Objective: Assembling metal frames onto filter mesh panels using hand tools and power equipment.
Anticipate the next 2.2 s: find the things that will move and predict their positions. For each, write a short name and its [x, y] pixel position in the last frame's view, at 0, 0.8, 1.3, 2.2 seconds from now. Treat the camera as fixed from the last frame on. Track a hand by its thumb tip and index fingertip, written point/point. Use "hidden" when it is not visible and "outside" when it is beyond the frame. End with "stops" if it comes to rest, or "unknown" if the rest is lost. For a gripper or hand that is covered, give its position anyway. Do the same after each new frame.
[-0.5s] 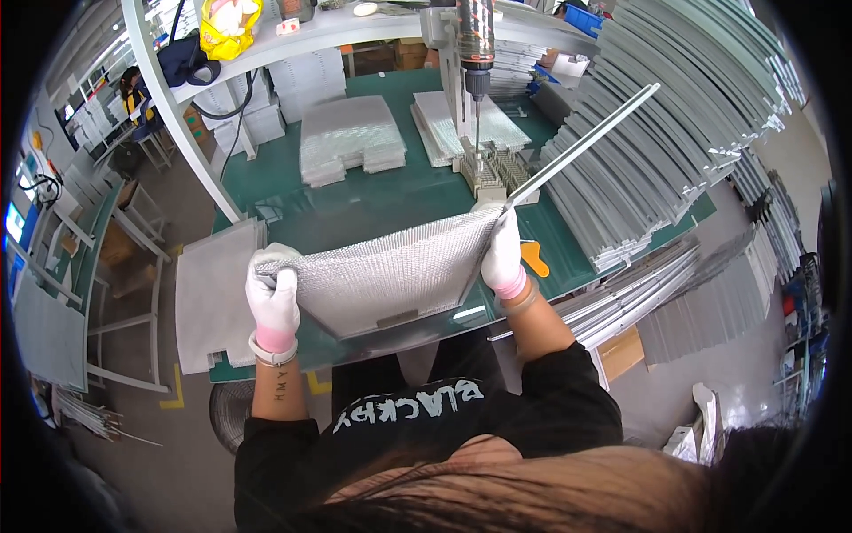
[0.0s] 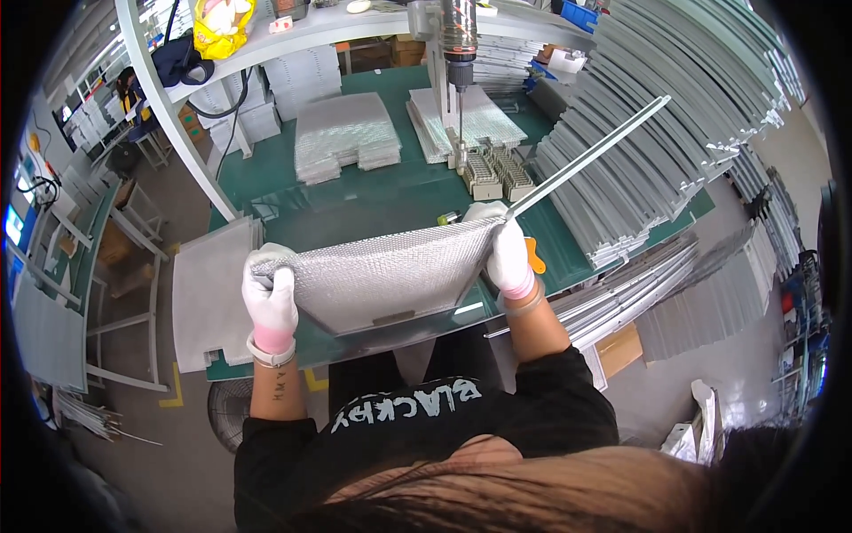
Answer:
metal mesh filter panel with partly attached frame: [387, 278] [400, 336] [424, 382] [404, 327]
left hand: [286, 268]/[283, 262] [322, 386]/[333, 378] [347, 350]/[364, 336] [339, 320]/[364, 320]
right hand: [484, 227]/[470, 216] [511, 310]/[510, 316] [542, 375]/[523, 368] [507, 301]/[505, 299]

